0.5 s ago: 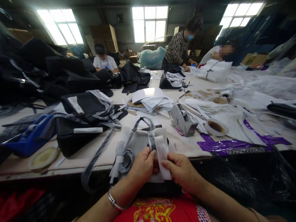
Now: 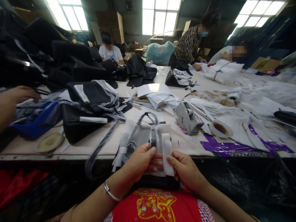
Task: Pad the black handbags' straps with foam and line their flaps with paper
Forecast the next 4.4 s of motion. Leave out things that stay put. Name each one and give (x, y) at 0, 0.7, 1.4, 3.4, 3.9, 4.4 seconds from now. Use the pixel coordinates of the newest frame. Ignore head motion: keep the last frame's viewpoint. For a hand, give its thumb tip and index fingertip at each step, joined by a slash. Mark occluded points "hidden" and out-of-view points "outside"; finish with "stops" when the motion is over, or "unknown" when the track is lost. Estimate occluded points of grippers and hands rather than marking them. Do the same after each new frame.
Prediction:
black handbag with foam sheet and wrapped straps: (143, 154) (142, 152) (145, 149) (148, 138) (147, 141) (145, 144)
folded white foam pad: (167, 154) (164, 154) (165, 153) (164, 144) (164, 148) (164, 151)
left hand: (159, 149)/(160, 150) (161, 152)/(161, 160) (167, 155)/(165, 163) (134, 84)/(135, 86) unknown
right hand: (166, 156)/(166, 164) (163, 156)/(166, 166) (170, 149)/(170, 159) (194, 104)/(197, 102) (198, 107)/(202, 105) (190, 130)/(185, 131)

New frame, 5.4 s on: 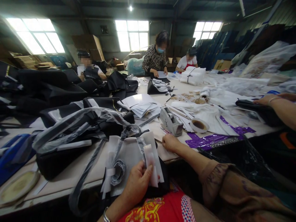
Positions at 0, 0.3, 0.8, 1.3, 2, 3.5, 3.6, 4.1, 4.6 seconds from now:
black handbag with foam sheet and wrapped straps: (132, 168) (132, 166) (132, 167) (131, 168) (128, 173) (124, 170) (124, 168) stops
folded white foam pad: (151, 165) (150, 165) (150, 166) (142, 164) (139, 170) (146, 172) (146, 171) (147, 169) (146, 168)
narrow white paper strip: (166, 134) (170, 144) (170, 141) (159, 154) (147, 162) (135, 167) (135, 166) (135, 162) (133, 163)
left hand: (155, 165)/(155, 168) (153, 165)/(155, 166) (154, 164)/(155, 167) (145, 164)/(148, 167) (141, 169)/(145, 169) (145, 172)/(149, 176) (147, 171)/(147, 180) (145, 169)/(149, 173) (145, 168)/(144, 178)
right hand: (164, 144)/(164, 144) (163, 137)/(161, 133) (163, 135)/(162, 137) (157, 155)/(155, 159) (151, 160)/(155, 168) (143, 170)/(143, 173) (142, 172)/(145, 174) (149, 165)/(155, 169) (146, 165)/(147, 161)

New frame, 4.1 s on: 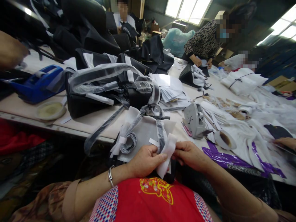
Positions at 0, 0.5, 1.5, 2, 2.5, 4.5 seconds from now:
folded white foam pad: (166, 155) (167, 154) (166, 153) (168, 152) (162, 159) (164, 162)
left hand: (169, 156)/(166, 159) (168, 155)/(159, 161) (169, 153)/(161, 163) (169, 153)/(160, 162) (160, 157)/(164, 162) (165, 156)/(159, 165)
right hand: (170, 152)/(173, 159) (171, 152)/(170, 149) (169, 146)/(169, 147) (177, 145)/(172, 143) (153, 146)/(156, 148) unknown

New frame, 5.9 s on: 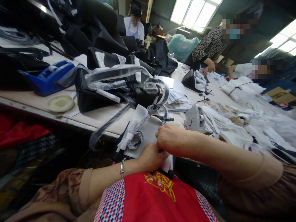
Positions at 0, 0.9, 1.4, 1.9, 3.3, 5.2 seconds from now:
folded white foam pad: (166, 159) (168, 152) (171, 151) stops
narrow white paper strip: hidden (163, 143) (167, 146) stops
right hand: (163, 143)/(165, 147) (169, 154)/(167, 150) (173, 151)/(169, 146) (174, 150)/(171, 147) (173, 148)/(171, 154) (203, 137)/(203, 142)

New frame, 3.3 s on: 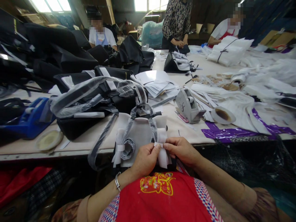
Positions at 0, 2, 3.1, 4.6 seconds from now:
left hand: (161, 145)/(162, 153) (162, 143)/(163, 151) (163, 144)/(164, 149) (163, 144)/(164, 146)
right hand: (162, 145)/(164, 151) (193, 121)/(196, 125) (162, 142)/(166, 147) (166, 146)/(166, 147)

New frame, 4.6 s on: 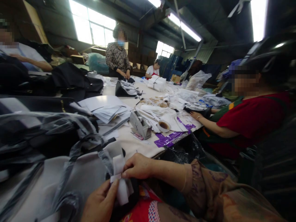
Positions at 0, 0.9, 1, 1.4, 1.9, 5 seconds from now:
black handbag with foam sheet and wrapped straps: (86, 188) (85, 201) (80, 201) hidden hidden (100, 195)
folded white foam pad: (120, 179) (114, 189) (113, 186) (114, 175) (115, 181) (124, 170)
narrow white paper strip: (116, 178) (110, 185) (110, 184) (113, 182) (111, 181) (120, 166)
left hand: (120, 178)/(124, 178) (113, 186)/(121, 188) (113, 185)/(120, 192) unknown
right hand: (125, 177)/(125, 178) (120, 180)/(118, 186) (118, 181)/(115, 189) (118, 179)/(118, 182) (119, 174)/(122, 182) unknown

